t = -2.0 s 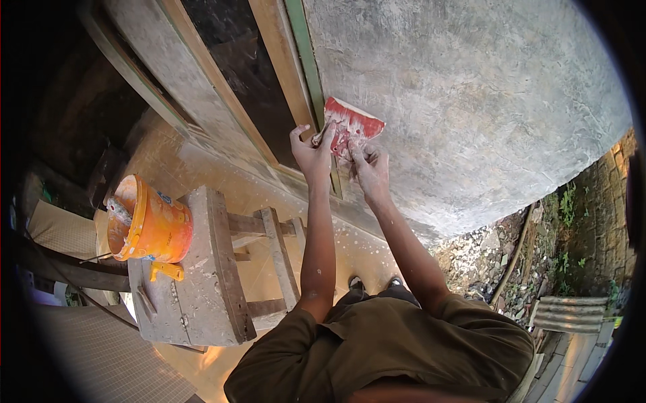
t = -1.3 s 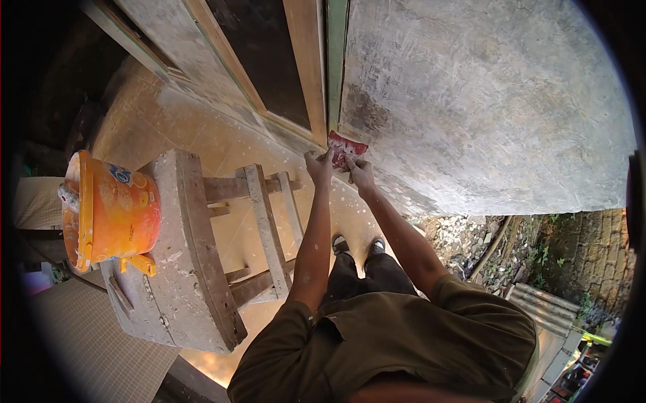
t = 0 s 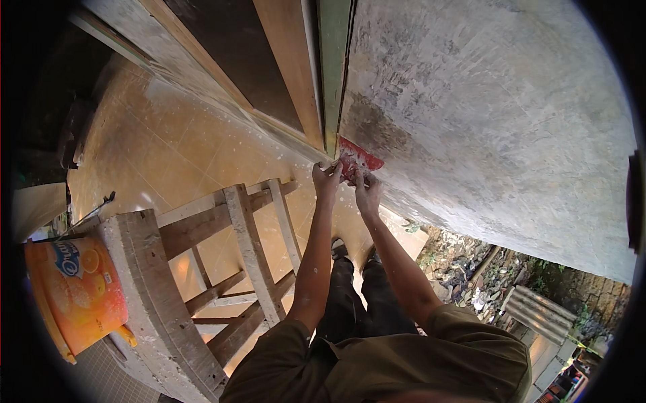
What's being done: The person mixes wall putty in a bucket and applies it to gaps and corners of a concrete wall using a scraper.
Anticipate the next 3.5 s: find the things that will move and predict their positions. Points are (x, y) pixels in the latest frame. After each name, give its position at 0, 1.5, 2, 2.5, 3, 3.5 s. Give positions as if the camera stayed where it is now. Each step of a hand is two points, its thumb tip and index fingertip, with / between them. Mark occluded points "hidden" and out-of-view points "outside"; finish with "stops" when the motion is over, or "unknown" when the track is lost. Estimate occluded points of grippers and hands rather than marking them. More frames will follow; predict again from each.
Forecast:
red plastic putty scraper: (357, 160) (356, 157) (357, 167) (361, 146) (372, 134) (356, 166)
left hand: (340, 163)/(326, 161) (346, 154)/(330, 149) (343, 165)/(323, 165) (336, 156)/(317, 153) (358, 143)/(346, 136) (341, 176)/(328, 173)
right hand: (358, 171)/(354, 173) (358, 162)/(355, 168) (358, 174)/(351, 181) (360, 169)/(353, 183) (375, 153)/(370, 157) (358, 185)/(354, 192)

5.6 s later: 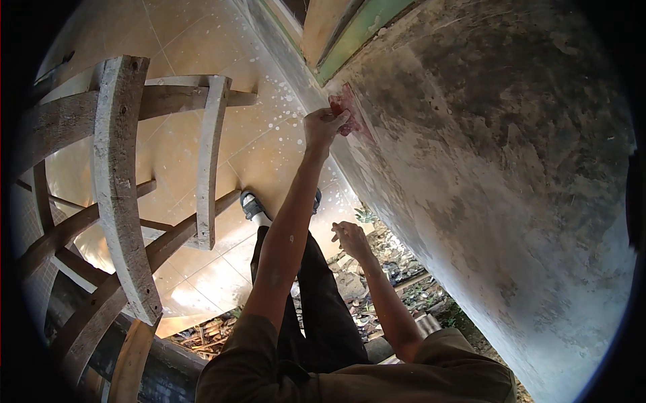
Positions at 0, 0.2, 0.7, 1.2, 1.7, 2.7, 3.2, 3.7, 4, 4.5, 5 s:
red plastic putty scraper: (346, 112) (321, 115) (349, 124) (359, 111) (326, 108) (363, 146) (318, 122) (341, 120) (355, 134) (309, 123) (325, 121)
left hand: (343, 114)/(342, 113) (313, 120)/(305, 122) (354, 135)/(342, 140) (345, 121)/(340, 121) (321, 115)/(307, 118) (344, 158)/(339, 153) (310, 131)/(300, 133) (349, 125)/(341, 128) (339, 149)/(332, 150) (302, 125)/(292, 130) (321, 126)/(311, 129)

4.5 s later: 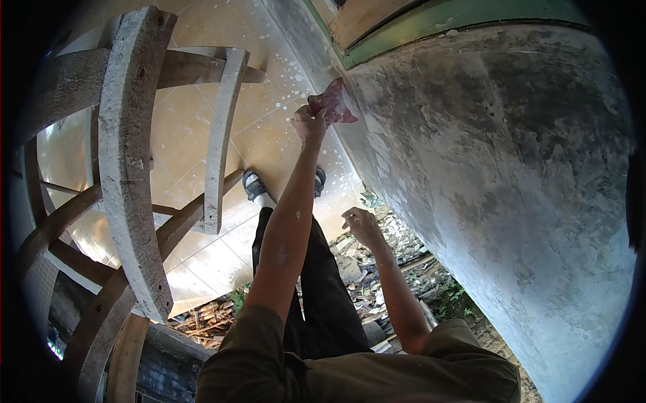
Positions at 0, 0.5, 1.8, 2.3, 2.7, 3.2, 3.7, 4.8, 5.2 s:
red plastic putty scraper: (332, 105) (351, 105) (337, 108) (385, 133) (393, 164) (349, 116) (393, 156) (361, 135) (389, 157)
left hand: (324, 107)/(314, 111) (347, 109)/(336, 111) (334, 114)/(326, 118) (394, 140)/(385, 141) (378, 173)/(374, 172) (340, 120)/(330, 121) (400, 163)/(395, 163) (353, 139)/(345, 138) (394, 160)/(385, 159)
right hand: (347, 217)/(345, 217) (351, 218)/(348, 217) (353, 217)/(350, 216) (346, 224)/(345, 222) (340, 221)/(341, 217) (341, 231)/(337, 230) (354, 239)/(352, 237) (347, 258)/(350, 255) (361, 257)/(362, 253)

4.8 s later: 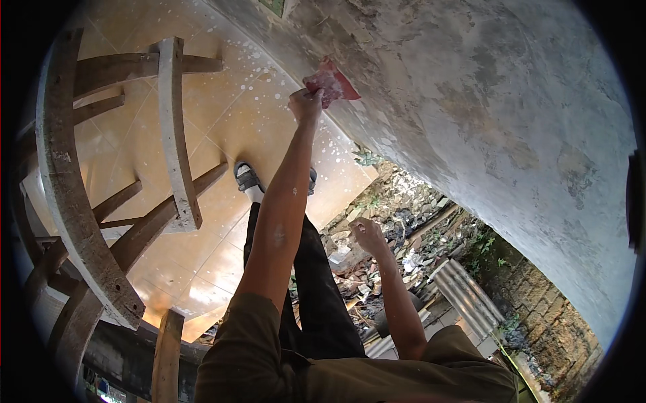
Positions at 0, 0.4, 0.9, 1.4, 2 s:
red plastic putty scraper: (330, 85) (360, 91) (416, 139) (335, 88) (355, 135)
left hand: (322, 91)/(314, 93) (366, 93)/(357, 95) (397, 154)/(390, 149) (325, 100)/(315, 107) (340, 169)/(331, 157)
right hand: (352, 225)/(356, 221) (364, 219)/(365, 216) (391, 229)/(385, 225) (380, 239)/(381, 234) (370, 231)/(362, 217)

